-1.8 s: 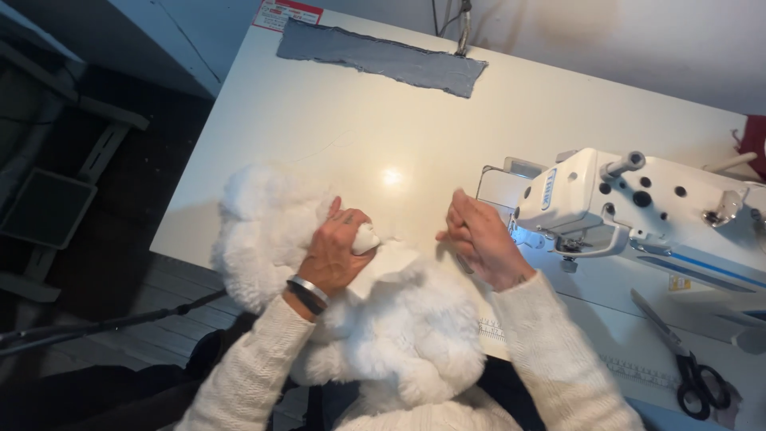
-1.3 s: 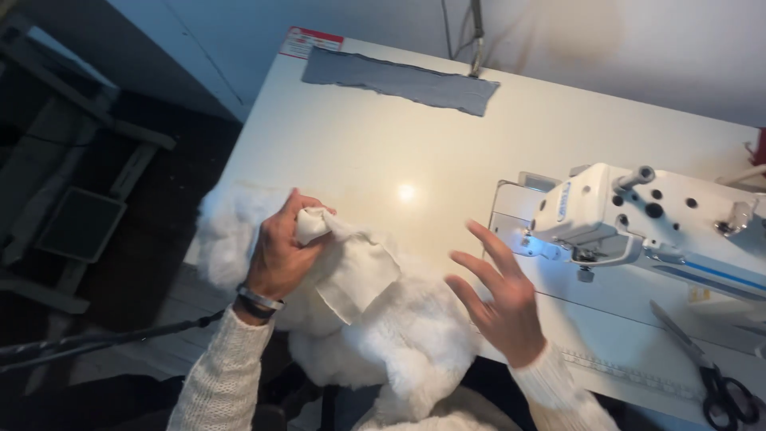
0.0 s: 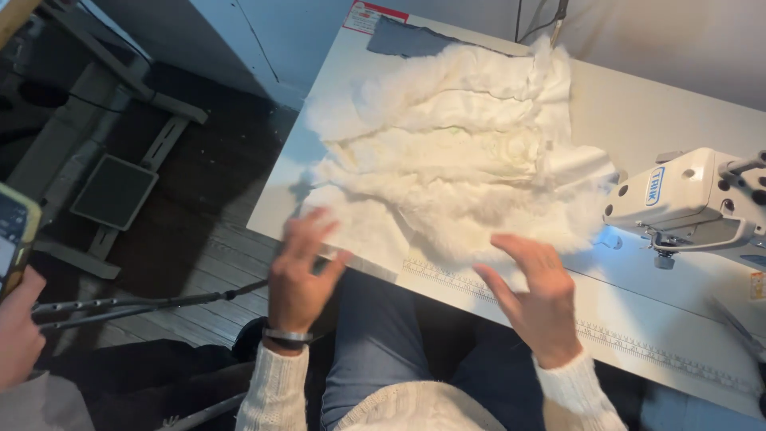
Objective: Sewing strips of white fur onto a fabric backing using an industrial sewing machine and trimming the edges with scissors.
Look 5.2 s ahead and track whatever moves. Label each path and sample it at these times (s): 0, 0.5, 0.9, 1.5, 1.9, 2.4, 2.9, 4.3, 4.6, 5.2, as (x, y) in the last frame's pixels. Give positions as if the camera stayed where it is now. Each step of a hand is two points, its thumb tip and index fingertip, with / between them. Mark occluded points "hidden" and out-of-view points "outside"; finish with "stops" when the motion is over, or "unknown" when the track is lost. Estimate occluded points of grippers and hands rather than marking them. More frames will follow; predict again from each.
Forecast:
white fur panel with fabric backing: (449, 162) (447, 152) (446, 158) (439, 152) (441, 153) (433, 162) (410, 213) (442, 267) (450, 261) (454, 259)
left hand: (352, 253)/(340, 223) (345, 254)/(366, 227) (366, 239)/(386, 224) (349, 217)/(357, 241) (381, 234)/(373, 224) (387, 220)/(356, 217) (346, 219)/(357, 189) (472, 229)/(469, 155) (439, 211)/(467, 213) (459, 221)/(468, 216)
right hand: (478, 265)/(492, 238) (480, 241)/(470, 228) (433, 242)/(433, 226) (416, 219)/(432, 200) (381, 243)/(387, 220) (405, 234)/(415, 218) (379, 219)/(322, 158) (466, 224)/(489, 220) (481, 254)/(496, 226) (534, 240)/(525, 232)

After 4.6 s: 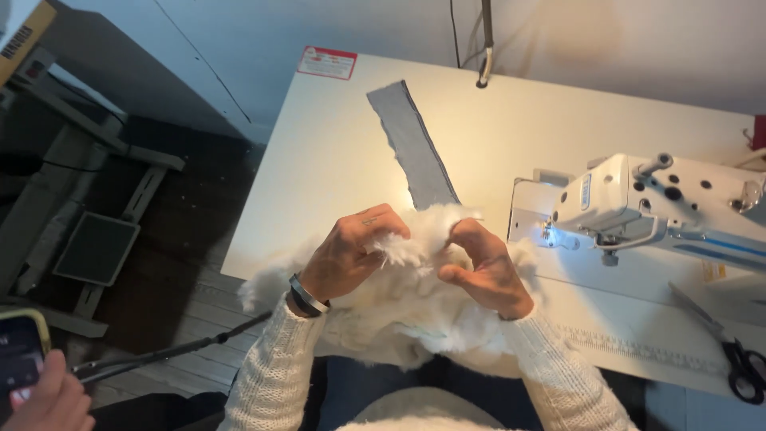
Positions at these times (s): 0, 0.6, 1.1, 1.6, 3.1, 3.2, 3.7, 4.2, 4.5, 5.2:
white fur panel with fabric backing: (401, 293) (407, 288) (406, 296) (402, 268) (336, 195) (335, 191) (335, 171) (325, 188) (332, 189) (337, 186)
left hand: (386, 245)/(411, 245) (402, 255)/(410, 249) (414, 267)/(412, 252) (375, 170)/(380, 139) (326, 170)/(328, 137) (325, 162)/(330, 132) (399, 275)/(396, 228) (373, 309)/(378, 296) (386, 287)/(390, 271) (395, 209)/(398, 214)
right hand: (435, 278)/(447, 249) (486, 255)/(476, 249) (481, 268)/(509, 246) (471, 238)/(447, 211) (446, 272)/(457, 224) (455, 289)/(466, 252) (424, 241)/(421, 189) (447, 215)/(458, 204) (405, 235)/(405, 185) (409, 275)/(402, 264)

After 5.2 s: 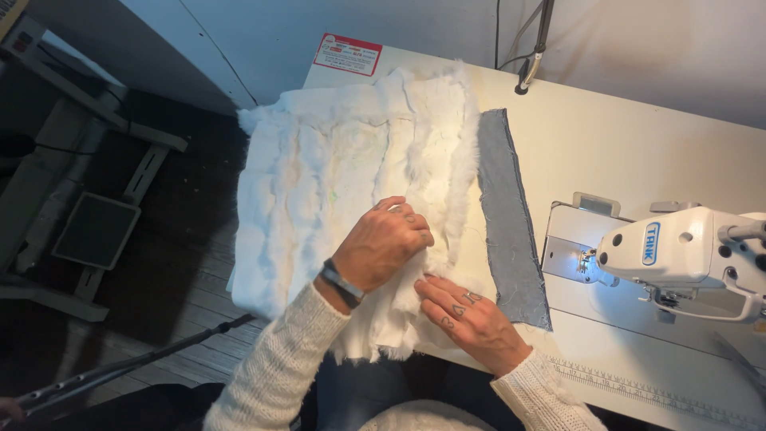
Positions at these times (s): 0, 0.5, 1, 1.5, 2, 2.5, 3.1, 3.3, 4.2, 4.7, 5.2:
left hand: (422, 241)/(424, 246) (415, 237)/(416, 243) (414, 235)/(415, 231) (415, 228)/(417, 225) (407, 271)/(423, 246) (425, 277)/(421, 246) (401, 274)/(421, 261) (409, 274)/(417, 268) (411, 267)/(427, 255) (412, 276)/(432, 260) (411, 283)/(422, 253)
right hand: (431, 313)/(424, 301) (431, 307)/(424, 294) (429, 261)/(439, 201) (432, 264)/(438, 238) (457, 266)/(445, 267) (442, 267)/(434, 251) (446, 292)/(451, 262) (454, 277)/(447, 276) (472, 329)/(470, 324) (464, 279)/(474, 274) (451, 263)/(480, 246)

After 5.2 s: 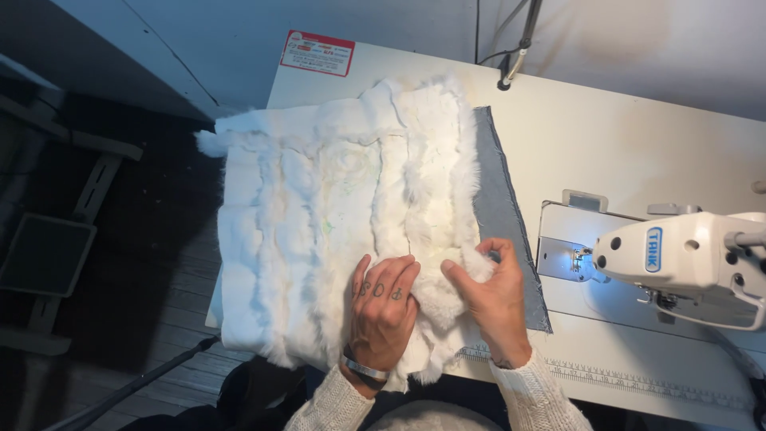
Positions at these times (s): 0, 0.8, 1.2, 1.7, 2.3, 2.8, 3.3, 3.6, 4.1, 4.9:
white fur panel with fabric backing: (349, 227) (354, 236) (353, 239) (356, 231) (358, 235) (355, 237) (345, 242) (329, 284) (387, 338) (427, 255)
left hand: (407, 294)/(418, 264) (408, 291)/(421, 273) (410, 289)/(420, 279) (411, 289)/(426, 281) (411, 284)/(427, 274) (409, 284)/(421, 267) (407, 284)/(420, 267) (395, 272)/(404, 250) (390, 336)/(384, 233) (456, 312)/(476, 309)
right hand: (448, 271)/(477, 250) (463, 270)/(480, 259) (460, 272)/(476, 264) (526, 278)/(530, 258) (456, 266)/(449, 265) (453, 317)/(423, 265) (463, 287)/(436, 265) (474, 276)/(420, 242) (380, 246)/(341, 196) (494, 255)/(511, 244)

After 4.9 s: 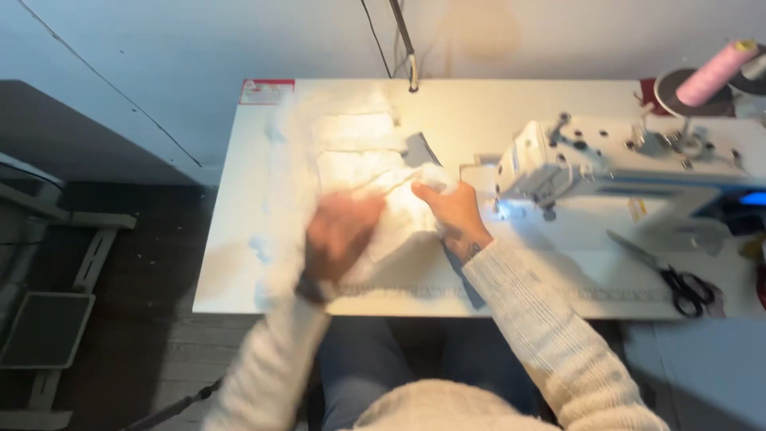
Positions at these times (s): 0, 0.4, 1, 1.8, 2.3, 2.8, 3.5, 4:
white fur panel with fabric backing: (353, 192) (332, 185) (332, 190) (338, 175) (345, 176) (345, 175) (341, 184) (315, 183)
left hand: (375, 216)/(382, 203) (376, 227)/(372, 231) (392, 243)/(397, 238) (407, 236)/(409, 196) (389, 239)/(413, 224) (393, 231)/(401, 225) (389, 232)/(400, 224) (378, 228)/(380, 224)
right hand: (410, 189)/(427, 184) (406, 177)/(419, 177) (405, 199)/(416, 196) (427, 245)/(431, 211) (414, 255)/(411, 239) (412, 257)/(409, 241) (436, 240)/(436, 222) (554, 246)/(562, 234)

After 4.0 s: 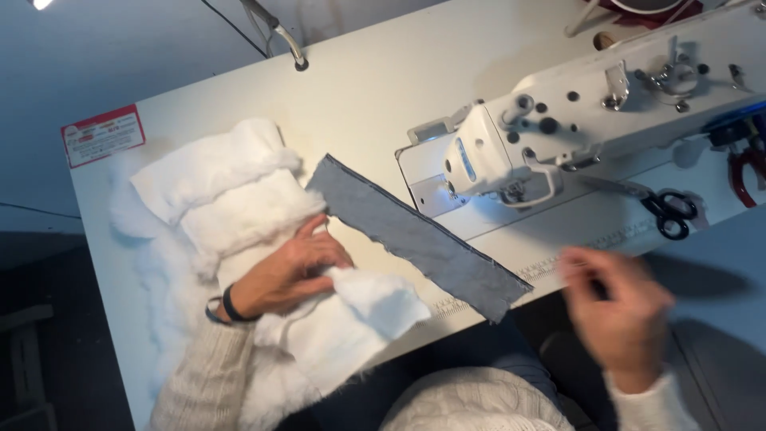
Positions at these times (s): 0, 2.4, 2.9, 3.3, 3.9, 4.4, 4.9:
white fur panel with fabric backing: (245, 263) (261, 259) (273, 269) (275, 271) (275, 255) stops
black-handled scissors: (646, 198) (651, 324) (406, 413) (425, 387) (415, 378) (416, 390) (408, 376)
left hand: (344, 291)/(345, 283) (338, 280)/(348, 271) (347, 274)/(349, 266) (347, 275)/(350, 264) (346, 276)/(348, 268) stops
right hand: (564, 266)/(571, 252) (630, 393)/(607, 392) outside (481, 398)/(426, 428) (476, 387)/(419, 416) (455, 423)/(426, 419) (463, 393)/(418, 417)

